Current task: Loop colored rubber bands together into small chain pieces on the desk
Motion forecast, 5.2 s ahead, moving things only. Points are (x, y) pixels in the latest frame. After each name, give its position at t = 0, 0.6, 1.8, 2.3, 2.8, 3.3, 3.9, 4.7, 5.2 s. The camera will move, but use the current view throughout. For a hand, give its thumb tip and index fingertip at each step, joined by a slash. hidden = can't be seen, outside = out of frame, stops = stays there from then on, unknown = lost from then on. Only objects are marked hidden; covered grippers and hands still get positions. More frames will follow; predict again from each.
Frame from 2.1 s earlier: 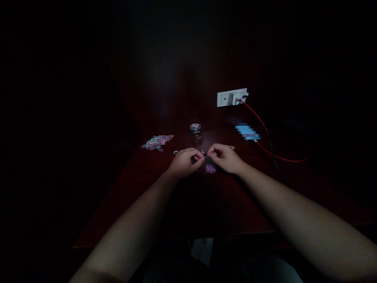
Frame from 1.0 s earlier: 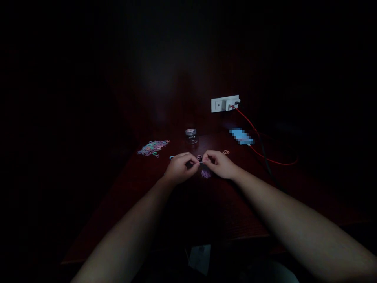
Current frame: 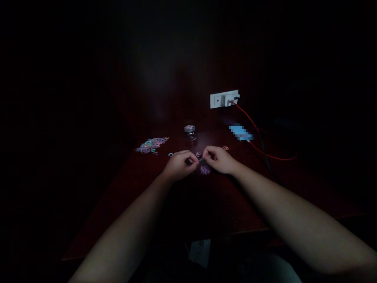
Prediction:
small purple rubber band piece: (201, 160) (200, 159) (199, 158) (200, 161) (199, 165) (202, 170) (204, 170) (206, 170) hidden
left hand: (197, 163)/(197, 164) (196, 160)/(195, 160) (194, 160)/(194, 161) (196, 162)/(196, 163) (197, 166)/(198, 163) (200, 172)/(200, 170) (200, 173)/(200, 171) (203, 173)/(204, 171) (187, 154)/(189, 157)
right hand: (204, 159)/(205, 159) (204, 160)/(203, 158) (202, 156)/(204, 156) (201, 161)/(204, 161) (211, 163)/(211, 164) (212, 165)/(212, 166) (214, 171)/(212, 170) (212, 169)/(208, 167) (213, 159)/(210, 159)

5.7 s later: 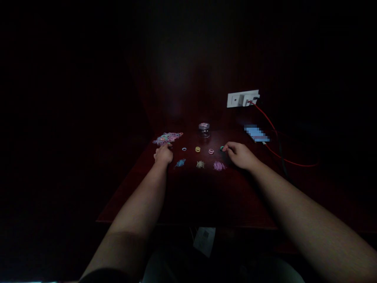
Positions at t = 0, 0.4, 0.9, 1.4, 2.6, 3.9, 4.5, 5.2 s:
small pale rubber band chain piece: hidden hidden (169, 146) (202, 147) (211, 158) stops
left hand: (171, 152)/(171, 146) (172, 150)/(172, 148) (171, 149)/(172, 148) (201, 149)/(198, 145) (208, 159)/(210, 155) (210, 162)/(209, 161) (210, 163)/(211, 162) (207, 160)/(207, 160)
right hand: (228, 150)/(223, 152) (225, 151)/(221, 153) (225, 151)/(221, 152) (219, 154)/(216, 154) (215, 159)/(214, 160) (212, 160)/(213, 161) stops

